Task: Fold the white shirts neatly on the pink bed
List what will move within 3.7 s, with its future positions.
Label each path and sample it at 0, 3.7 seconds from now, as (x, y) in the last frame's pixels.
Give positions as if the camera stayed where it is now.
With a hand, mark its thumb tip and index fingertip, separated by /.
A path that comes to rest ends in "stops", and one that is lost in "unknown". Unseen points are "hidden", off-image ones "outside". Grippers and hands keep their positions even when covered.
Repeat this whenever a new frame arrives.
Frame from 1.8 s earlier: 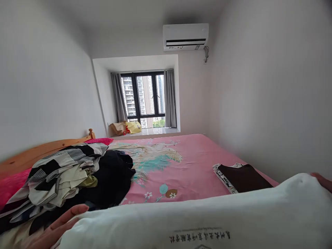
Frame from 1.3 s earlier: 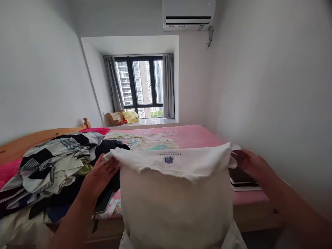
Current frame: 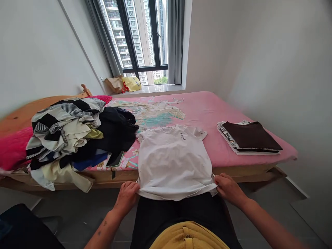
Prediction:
right hand: (220, 185)/(217, 185) (184, 231)/(177, 230)

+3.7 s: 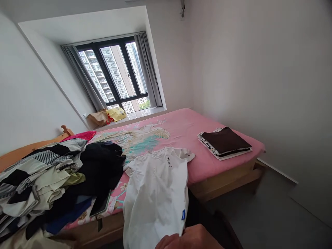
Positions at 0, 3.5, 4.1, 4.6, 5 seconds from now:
white printed T-shirt: (156, 197) (168, 163) (165, 161) (167, 161) (167, 164)
right hand: outside (215, 157)/(216, 157) (211, 170)/(213, 172) (214, 167)/(216, 169) (222, 173)/(226, 174)

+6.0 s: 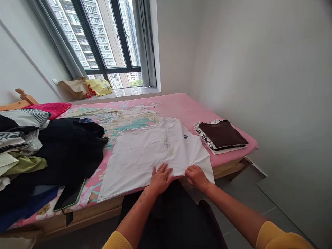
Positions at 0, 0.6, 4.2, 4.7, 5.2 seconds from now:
right hand: (191, 176)/(188, 176) (193, 177)/(188, 178) (185, 125)/(187, 125) (183, 143)/(190, 139) (198, 147)/(199, 143)

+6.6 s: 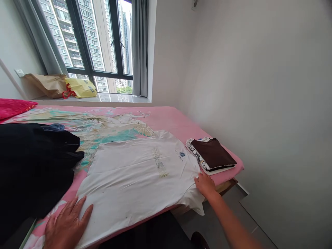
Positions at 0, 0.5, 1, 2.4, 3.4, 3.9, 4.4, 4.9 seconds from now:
right hand: (194, 176)/(196, 174) (202, 175)/(202, 173) (206, 172)/(205, 176) (201, 201)/(199, 199) (209, 209)/(208, 206) (215, 207)/(214, 205) (209, 204)/(206, 194) (204, 207)/(199, 194)

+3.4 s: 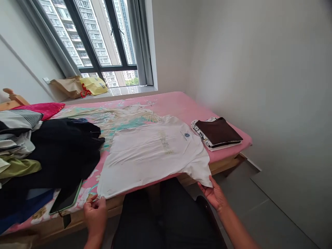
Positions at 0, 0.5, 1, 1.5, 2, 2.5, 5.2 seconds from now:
white printed T-shirt: (153, 154) (155, 153) (156, 150) (159, 149) (157, 150) (154, 152) (155, 145)
right hand: (207, 176)/(207, 175) (209, 173)/(210, 173) (204, 170)/(203, 164) (199, 173)/(196, 163) (193, 174)/(192, 173) (196, 175)/(195, 171) unknown

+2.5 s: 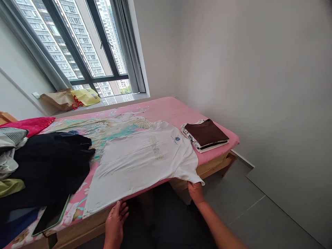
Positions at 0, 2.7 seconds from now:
white printed T-shirt: (144, 160) (146, 152)
left hand: (121, 201)/(122, 200) (95, 180)/(95, 181)

